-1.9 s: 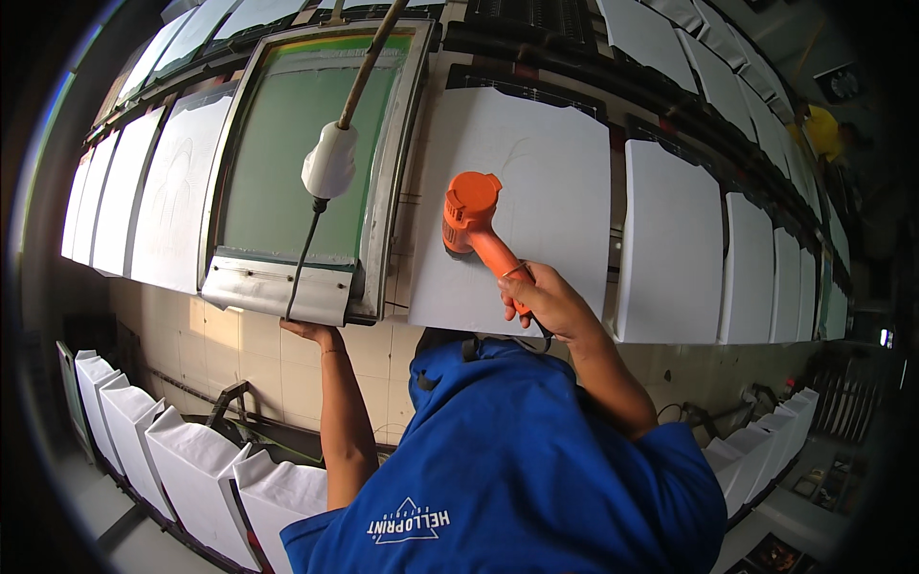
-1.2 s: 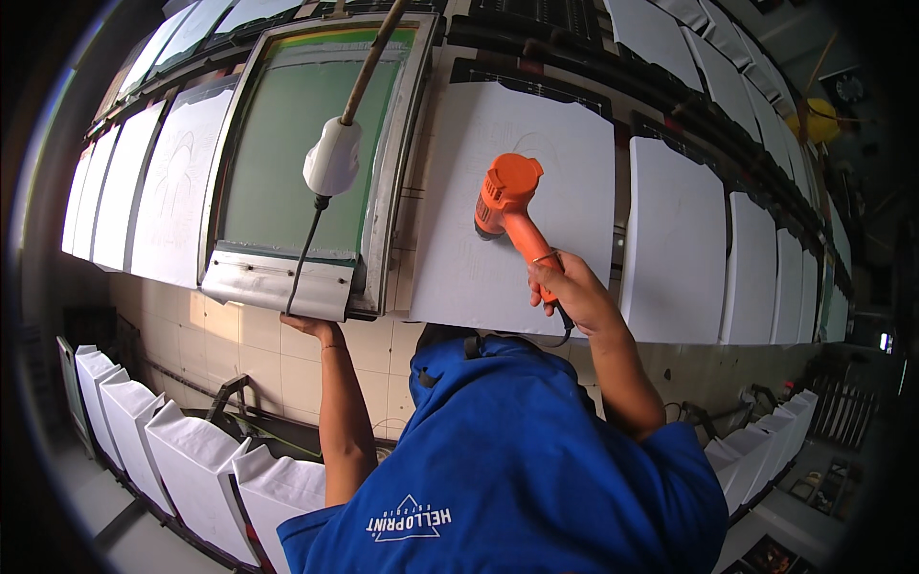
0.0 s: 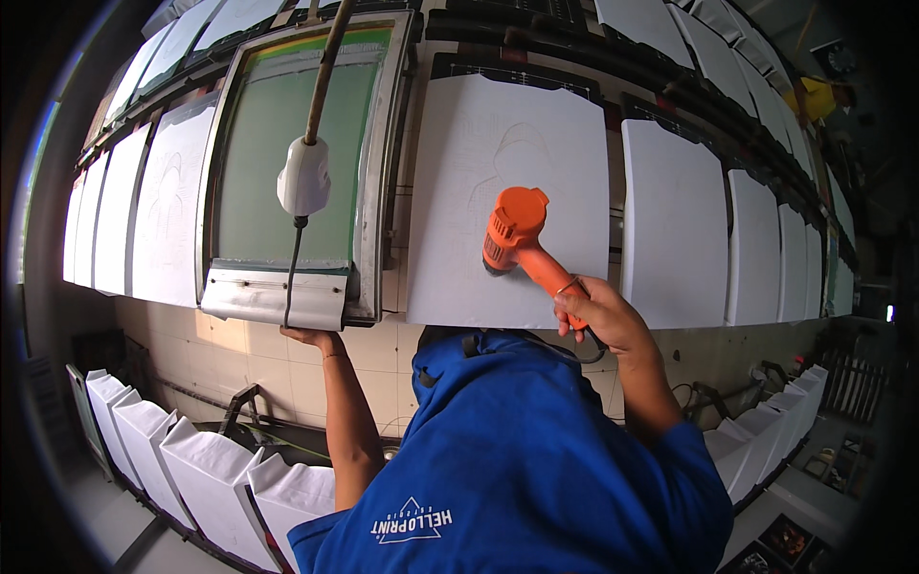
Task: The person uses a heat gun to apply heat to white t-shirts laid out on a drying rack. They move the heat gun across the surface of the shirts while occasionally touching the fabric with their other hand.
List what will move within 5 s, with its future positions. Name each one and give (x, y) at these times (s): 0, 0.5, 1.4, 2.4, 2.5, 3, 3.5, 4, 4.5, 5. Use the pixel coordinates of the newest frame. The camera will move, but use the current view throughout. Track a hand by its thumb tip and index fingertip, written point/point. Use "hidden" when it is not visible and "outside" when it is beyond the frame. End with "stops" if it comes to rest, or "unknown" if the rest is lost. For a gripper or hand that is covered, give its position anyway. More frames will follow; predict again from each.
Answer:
orange heat gun: (521, 237) (546, 221) (572, 232) (614, 238) (614, 241) (627, 242) (525, 189) (587, 171) (563, 212) (716, 310)
black power cord with white socket: (303, 178) (302, 176) (299, 174) (298, 172) (298, 173) (302, 169) (300, 181) (292, 179) (281, 175) (483, 169)
left hand: (285, 317)/(288, 310) (281, 317)/(284, 304) (280, 318)/(284, 306) (277, 314)/(279, 299) (278, 314)/(279, 300) (276, 308)/(286, 289) (287, 297)/(293, 286) (288, 284)/(296, 278) (282, 321)/(288, 321) (352, 339)/(358, 347)
right hand: (558, 292)/(556, 299) (571, 285)/(567, 292) (596, 293)/(591, 300) (623, 302)/(614, 306) (625, 304)/(615, 309) (633, 298)/(623, 303) (538, 247)/(529, 264) (567, 228)/(558, 233) (570, 289)/(554, 279) (709, 356)/(696, 347)

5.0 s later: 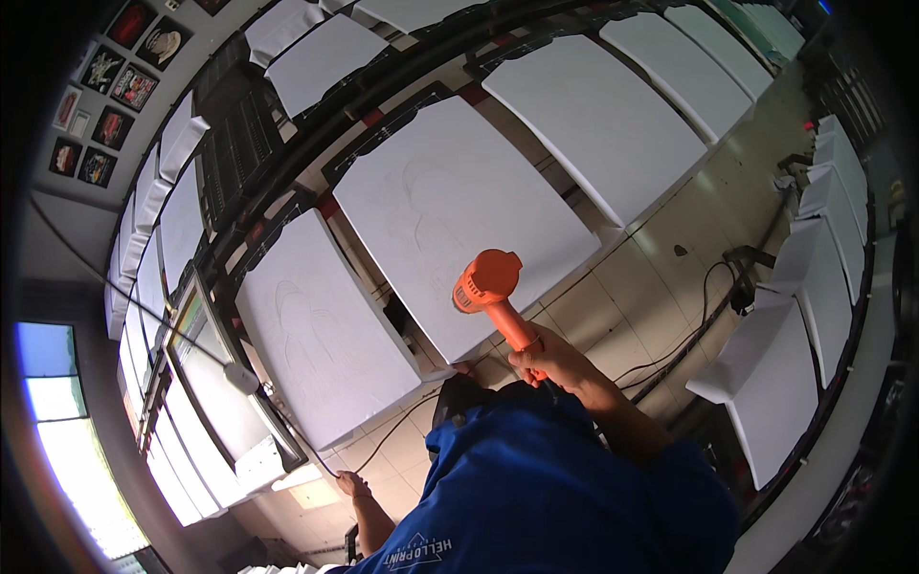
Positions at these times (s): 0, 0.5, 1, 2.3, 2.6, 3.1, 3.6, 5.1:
orange heat gun: (492, 290) (434, 178) (365, 135) (351, 173) (332, 171) (354, 185) (369, 186) (423, 118)
black power cord with white socket: (241, 377) (219, 325) (223, 332) (219, 311) stops
left hand: (335, 469)/(347, 470) (321, 450)/(328, 455) (325, 455)/(326, 458) (334, 378)/(317, 388) unknown
right hand: (511, 354)/(507, 345) (489, 215)/(505, 215) (387, 148)/(406, 159) (381, 180)/(400, 186) (360, 178)/(376, 183) (384, 196)/(403, 202) (403, 203)/(418, 207) (450, 134)/(464, 143)

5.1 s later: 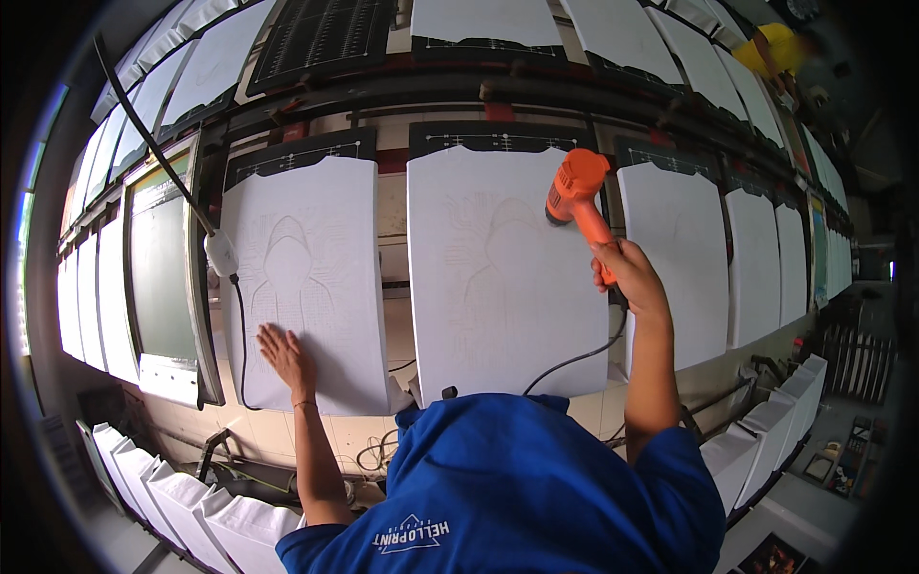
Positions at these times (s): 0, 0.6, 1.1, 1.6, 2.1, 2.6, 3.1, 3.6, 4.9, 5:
orange heat gun: (580, 197) (579, 180) (604, 186) (590, 210) (613, 235) (617, 259) (505, 261) (455, 297) (509, 272) (559, 272)
left hand: (288, 335)/(265, 325) (276, 361)/(253, 359) (283, 346)/(259, 341) (297, 346)/(273, 339) (288, 357)/(264, 357) (321, 368)/(294, 361) (354, 366)/(324, 359) (354, 366)/(325, 360) (269, 351)/(246, 354) (268, 348)/(246, 351)
right hand: (595, 243)/(593, 253) (594, 224)/(592, 236) (608, 228)/(605, 241) (609, 254)/(606, 267) (613, 281)/(609, 292) (623, 309)/(616, 312) (536, 310)/(533, 313) (500, 337)/(506, 341) (530, 330)/(524, 332) (571, 326)/(563, 329)

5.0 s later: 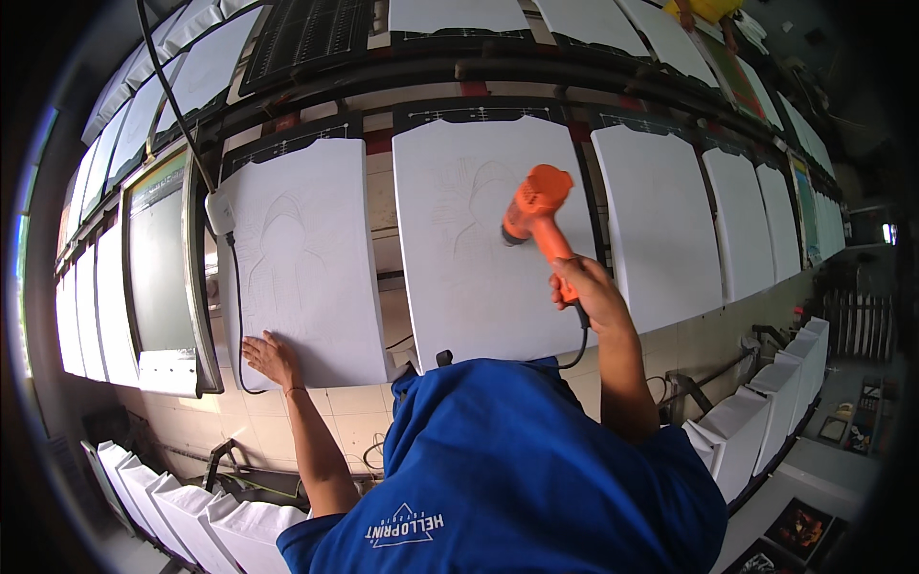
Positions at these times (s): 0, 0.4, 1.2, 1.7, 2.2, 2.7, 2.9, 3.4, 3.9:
orange heat gun: (540, 211) (566, 217) (584, 232) (537, 238) (524, 247) (530, 250) (600, 250) (482, 257) (453, 285)
left hand: (266, 332)/(244, 337) (317, 314)/(289, 306) unknown
right hand: (557, 260)/(551, 269) (573, 264)/(568, 277) (584, 278)/(577, 284) (555, 291)/(549, 302) (540, 304)/(531, 307) (554, 303)/(546, 308) (611, 295)/(602, 297) (518, 309)/(512, 312) (498, 326)/(500, 331)

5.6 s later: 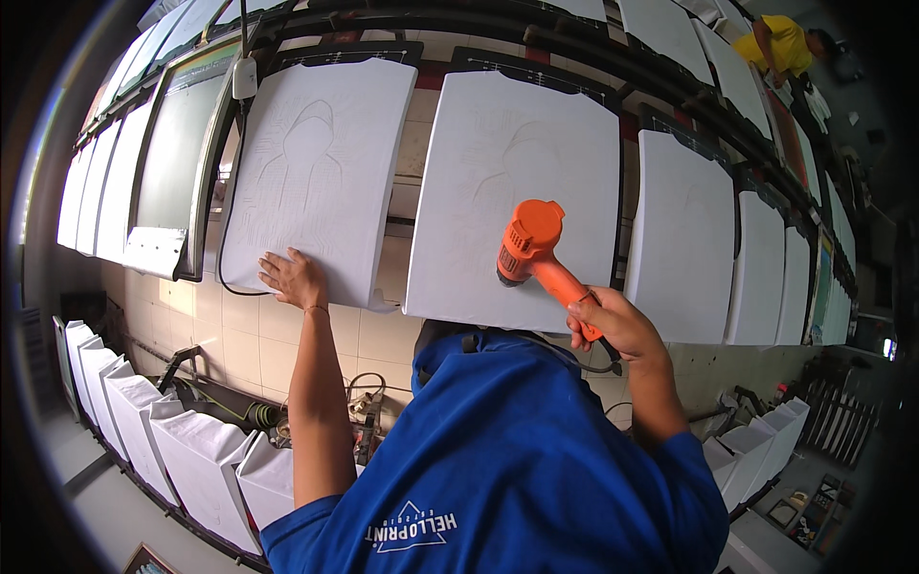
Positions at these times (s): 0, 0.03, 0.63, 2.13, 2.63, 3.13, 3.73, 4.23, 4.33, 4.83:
orange heat gun: (534, 250) (538, 248) (567, 216) (610, 267) (627, 260) (634, 250) (635, 250) (601, 186) (604, 183) (573, 189)
left hand: (291, 249)/(266, 255) (291, 249)/(266, 255) (290, 248)/(266, 253) (461, 233)/(440, 203) (486, 269)/(478, 232) (510, 190)/(507, 157) (501, 217)/(507, 183) (492, 248)/(497, 211) (485, 268)/(494, 233) (481, 260)/(487, 225)
right hand: (570, 302)/(569, 310) (572, 305)/(571, 313) (583, 277)/(578, 284) (627, 324)/(619, 332) (634, 317)/(620, 321) (634, 304)/(622, 309) (638, 302)/(626, 310) (615, 238)/(603, 250) (613, 236)/(601, 244) (572, 249)/(564, 256)

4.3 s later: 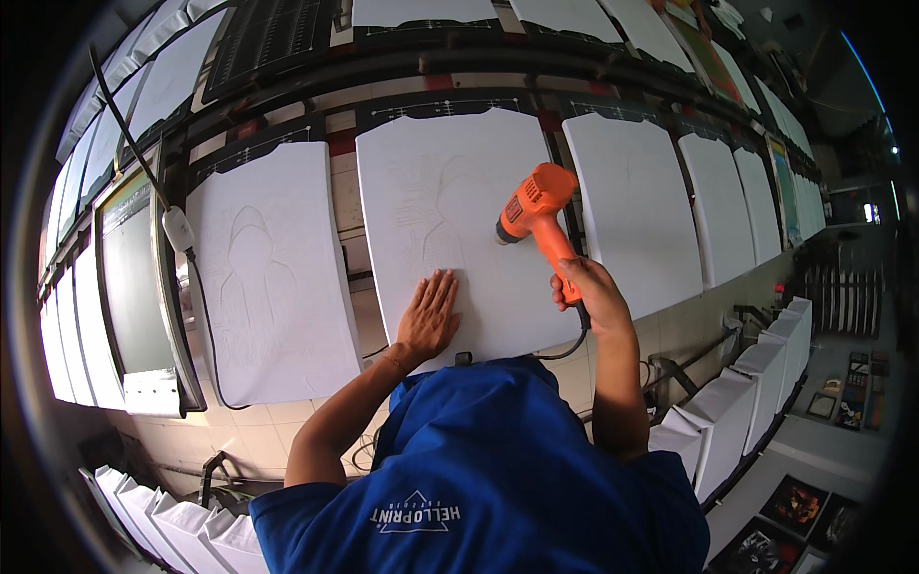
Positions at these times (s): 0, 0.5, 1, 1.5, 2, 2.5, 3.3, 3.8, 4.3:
orange heat gun: (540, 210) (510, 229) (465, 211) (448, 261) (618, 282) (683, 241) (666, 127) (655, 124) (661, 142)
black power cord with white socket: (178, 228) (178, 228) (178, 228) (148, 318) (261, 306) (316, 252) (339, 199) stops
left hand: (456, 315)/(452, 280) (449, 310)/(443, 275) (243, 304)/(214, 296) (265, 395)/(262, 396) (377, 398)/(375, 406) (448, 381)/(451, 388) (493, 317)/(469, 314) (486, 238)/(454, 232) (449, 277)/(419, 273)
right hand: (563, 260)/(555, 268) (528, 290)/(523, 294) (485, 271)/(484, 279) (471, 325)/(475, 320) (632, 338)/(616, 323) (696, 286)/(683, 286) (684, 153)/(675, 161) (676, 152)/(666, 159) (686, 173)/(679, 181)

